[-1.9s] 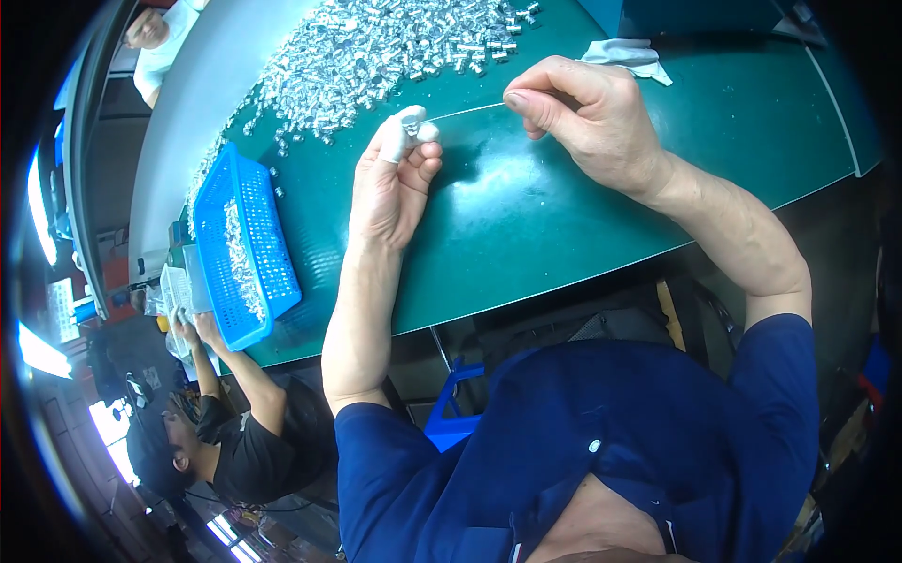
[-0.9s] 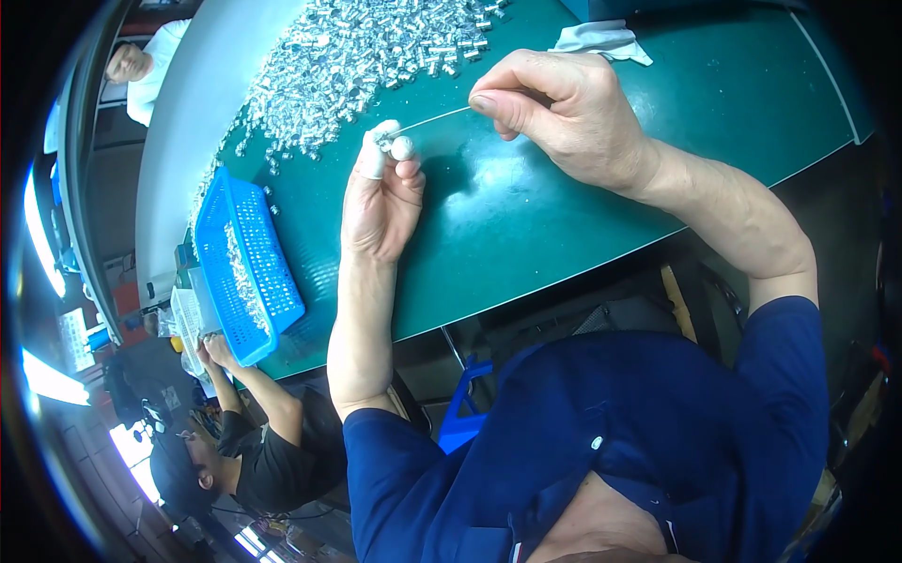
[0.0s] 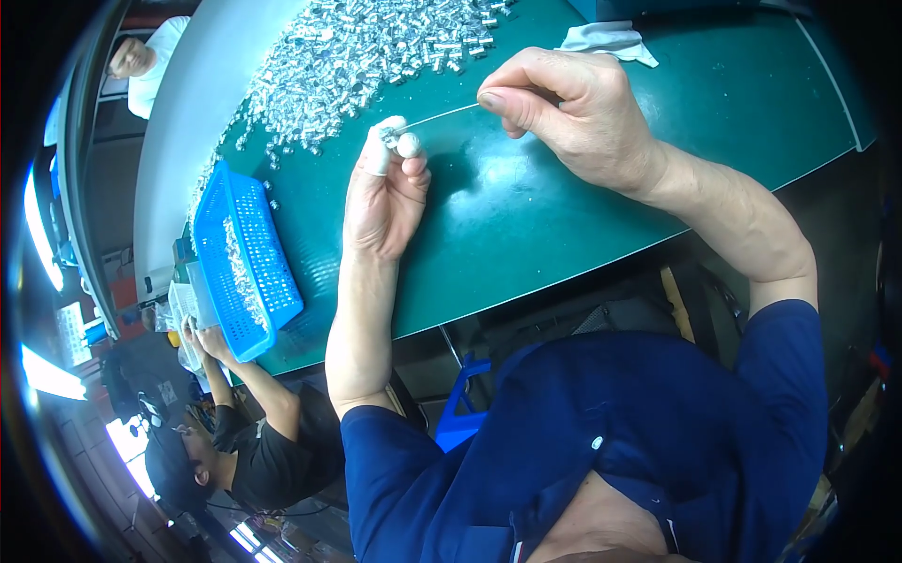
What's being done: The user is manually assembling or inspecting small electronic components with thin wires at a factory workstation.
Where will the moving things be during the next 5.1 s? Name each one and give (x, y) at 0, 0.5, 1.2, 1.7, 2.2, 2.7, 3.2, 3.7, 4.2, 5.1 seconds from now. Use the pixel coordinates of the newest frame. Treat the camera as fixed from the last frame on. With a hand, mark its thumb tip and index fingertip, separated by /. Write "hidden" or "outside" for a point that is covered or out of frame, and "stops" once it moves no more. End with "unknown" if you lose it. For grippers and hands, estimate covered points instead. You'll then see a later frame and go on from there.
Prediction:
thin wire tool with looped end: (451, 111) (461, 102) (472, 59) (475, 79) (465, 101) (467, 110) (470, 118) (475, 111) (463, 122) (467, 104)
small silver metal component: (390, 138) (396, 118) hidden hidden hidden hidden hidden hidden hidden hidden
small silver metal component: hidden hidden hidden (397, 114) (404, 135) (406, 145) (422, 144) (417, 143) (411, 141) (406, 137)
left hand: (366, 138)/(396, 121) (385, 133)/(410, 119) (382, 109)/(370, 90) (400, 128)/(391, 117) (413, 151)/(395, 128) (417, 160)/(394, 134) (427, 159)/(412, 136) (424, 161)/(407, 135) (419, 157)/(398, 132) (408, 147)/(390, 111)
right hand: (493, 101)/(491, 102) (490, 87)/(490, 97) (514, 39)/(498, 42) (497, 63)/(485, 61) (497, 89)/(485, 85) (508, 101)/(497, 96) (503, 114)/(498, 103) (506, 102)/(504, 99) (501, 135)/(497, 114) (500, 104)/(494, 86)

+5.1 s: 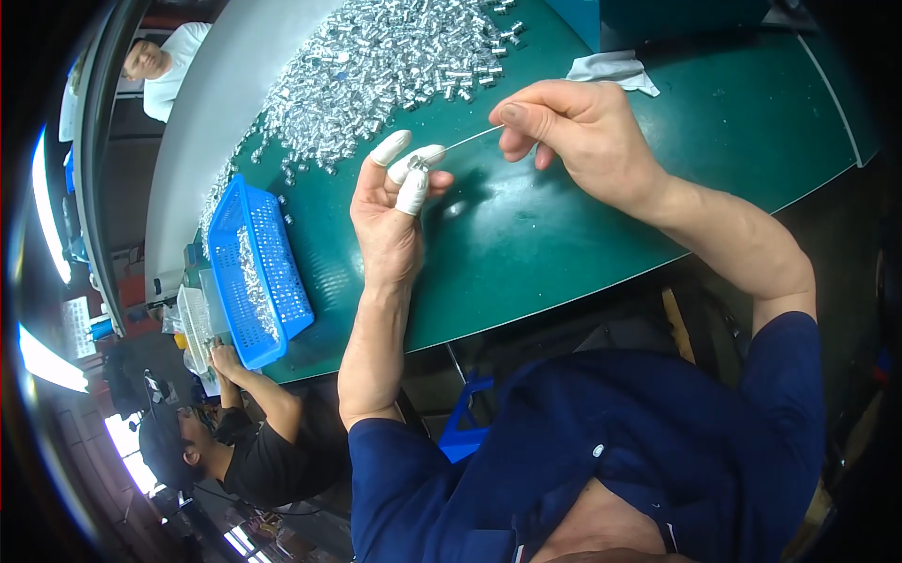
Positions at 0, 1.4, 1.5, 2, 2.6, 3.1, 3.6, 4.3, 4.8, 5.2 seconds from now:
thin wire tool with looped end: (476, 135) (475, 137) (470, 144) (466, 131) (471, 159) (469, 157) (473, 146) (469, 148) (472, 135) (478, 148)
small silver metal component: (419, 163) (425, 157) (432, 160) (408, 157) (421, 166) (423, 162) (430, 166) (439, 162) stops
left hand: (419, 173)/(404, 137) (423, 170)/(417, 147) (430, 168)/(425, 147) (419, 162)/(400, 143) (441, 175)/(419, 156) (432, 174)/(417, 153) (439, 179)/(428, 160) (437, 170)/(435, 159) stops
right hand: (507, 136)/(502, 118) (514, 126)/(506, 134) (503, 140)/(494, 146) (520, 120)/(509, 126) (505, 163)/(506, 161) (506, 159)/(504, 159) (502, 138)/(499, 154) (514, 131)/(492, 116) (507, 125)/(497, 115) (505, 134)/(510, 139)

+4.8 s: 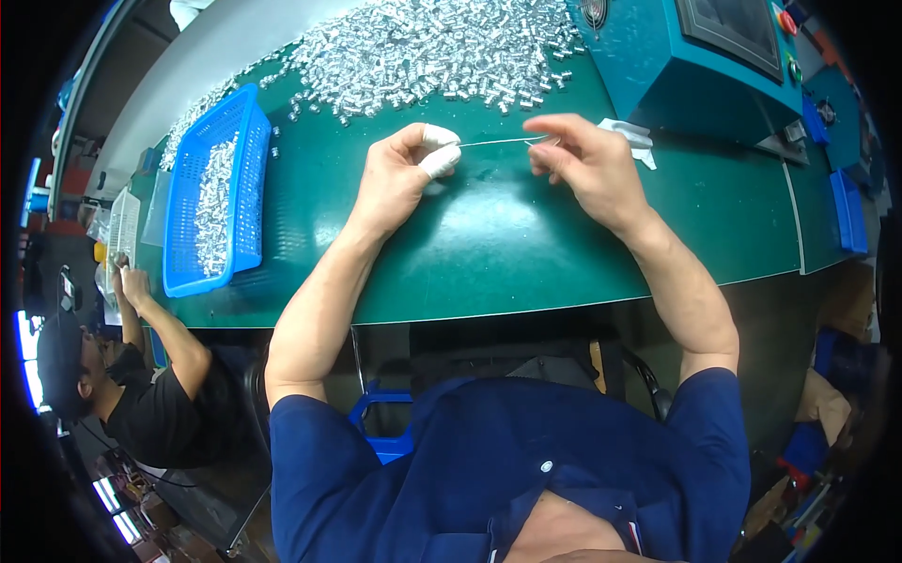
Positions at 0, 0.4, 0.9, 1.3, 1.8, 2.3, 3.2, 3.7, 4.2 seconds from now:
thin wire tool with looped end: (505, 141) (504, 154) (504, 144) (503, 141) (505, 146) (506, 142) (503, 154) stops
right hand: (539, 144)/(530, 134) (534, 151)/(532, 157) (543, 147)/(535, 132) (532, 147)/(525, 145) (535, 143)/(526, 148) (535, 147)/(525, 152) (539, 143)/(531, 158) (526, 154)/(521, 171) (528, 149)/(519, 156)

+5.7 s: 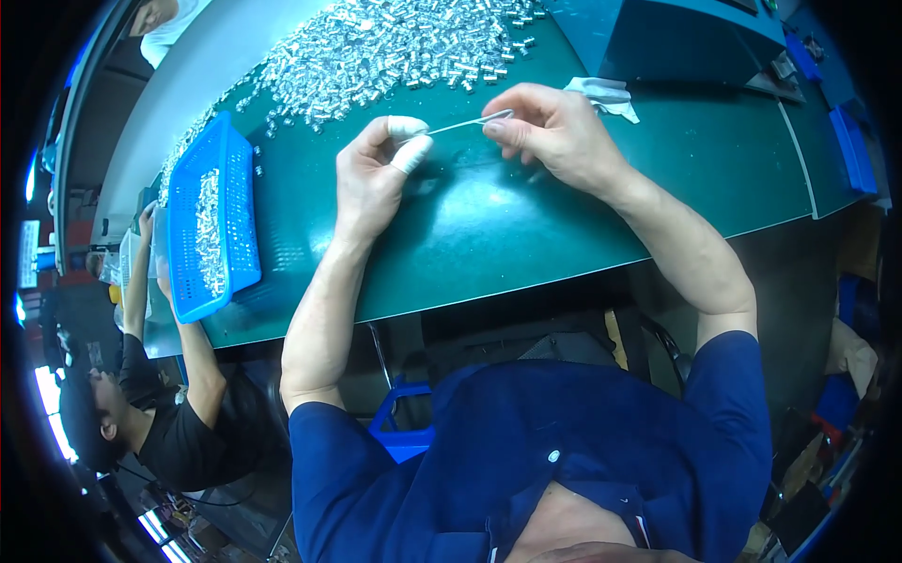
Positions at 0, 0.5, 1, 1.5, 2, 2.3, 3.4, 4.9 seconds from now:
small silver metal component: (424, 134) (421, 133) (427, 137) (426, 138) (429, 139) (418, 126) (402, 132) (428, 137)
left hand: (429, 145)/(422, 132) (425, 145)/(420, 133) (428, 146)/(422, 134) (429, 147)/(423, 134) (430, 147)/(426, 135) (421, 132)/(421, 123) (417, 143)/(403, 120) (428, 146)/(424, 130)
right hand: (492, 123)/(492, 138) (493, 131)/(487, 116) (490, 145)/(486, 130) (489, 133)/(489, 138) (490, 132)/(488, 149) (498, 123)/(508, 134) (499, 135)/(496, 132) (493, 131)/(495, 132)

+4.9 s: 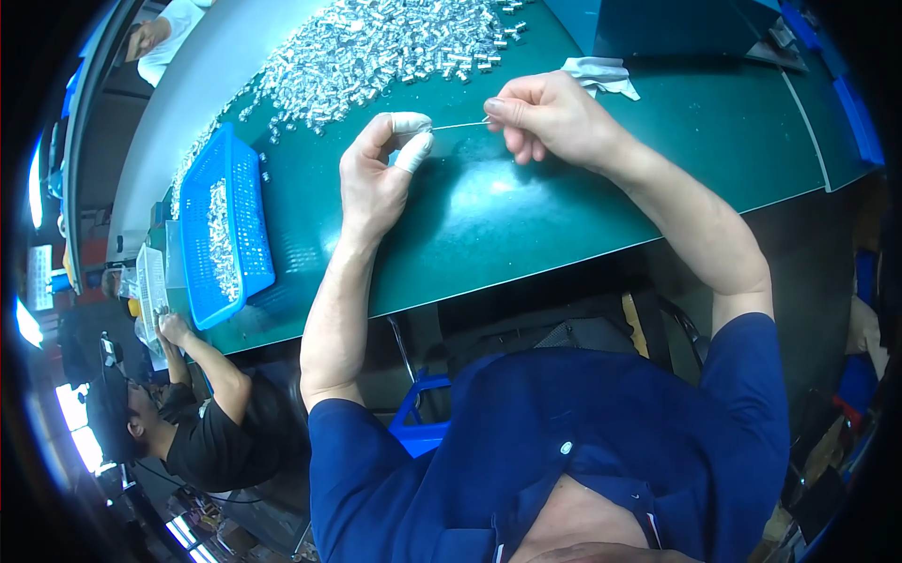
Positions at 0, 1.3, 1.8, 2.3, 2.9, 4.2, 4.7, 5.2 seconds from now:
thin wire tool with looped end: (464, 125) (459, 124) (464, 128) (456, 124) (443, 110) (413, 105) (422, 103) (434, 108)
small silver metal component: (427, 129) (427, 129) (427, 130) (421, 128) (410, 120) (395, 113) (396, 112) (401, 119)
left hand: (427, 138)/(422, 123) (427, 138)/(425, 125) (426, 140)/(424, 127) (418, 135)/(418, 123) (413, 127)/(412, 118) (394, 118)/(400, 113) (397, 122)/(397, 111) (400, 125)/(400, 117)
right hand: (490, 118)/(493, 119) (488, 120)/(486, 125) (489, 115)/(503, 145) (485, 109)/(488, 122) outside (452, 101)/(439, 78) (449, 90)/(446, 89) (466, 93)/(467, 98)

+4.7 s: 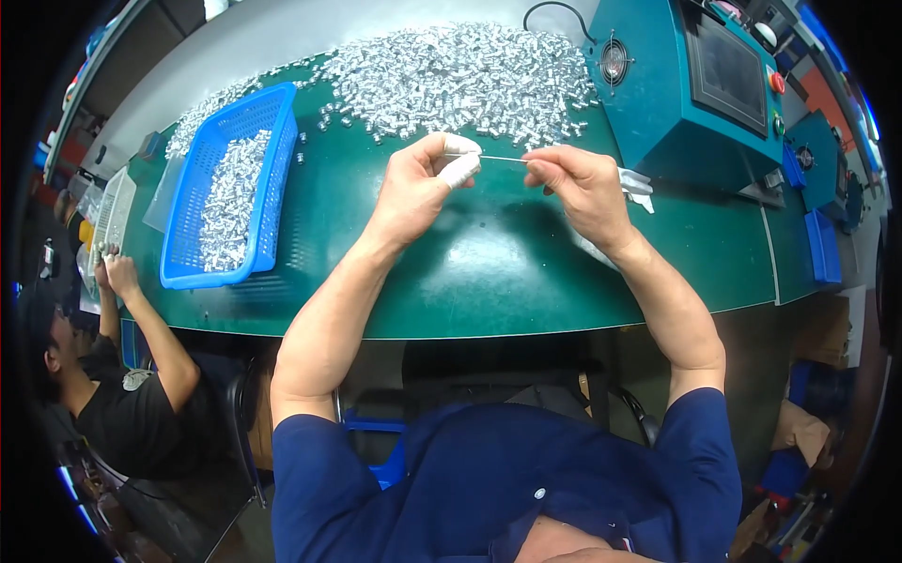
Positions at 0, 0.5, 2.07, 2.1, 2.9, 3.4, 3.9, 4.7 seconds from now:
small silver metal component: (476, 156) (477, 164) (471, 159) (474, 161) (470, 157) (468, 158) (475, 159) (454, 137)
left hand: (477, 165)/(476, 156) (477, 169)/(475, 162) (471, 167)/(471, 156) (473, 168)/(473, 157) (465, 158)/(470, 153) (460, 158)/(468, 154) (472, 168)/(473, 157) (450, 150)/(451, 136)
right hand: (536, 159)/(526, 156) (540, 166)/(535, 169) (527, 175)/(519, 185) (529, 173)/(520, 184) (527, 177)/(524, 157) (527, 173)/(521, 154) (543, 160)/(527, 151) (549, 140)/(541, 161)

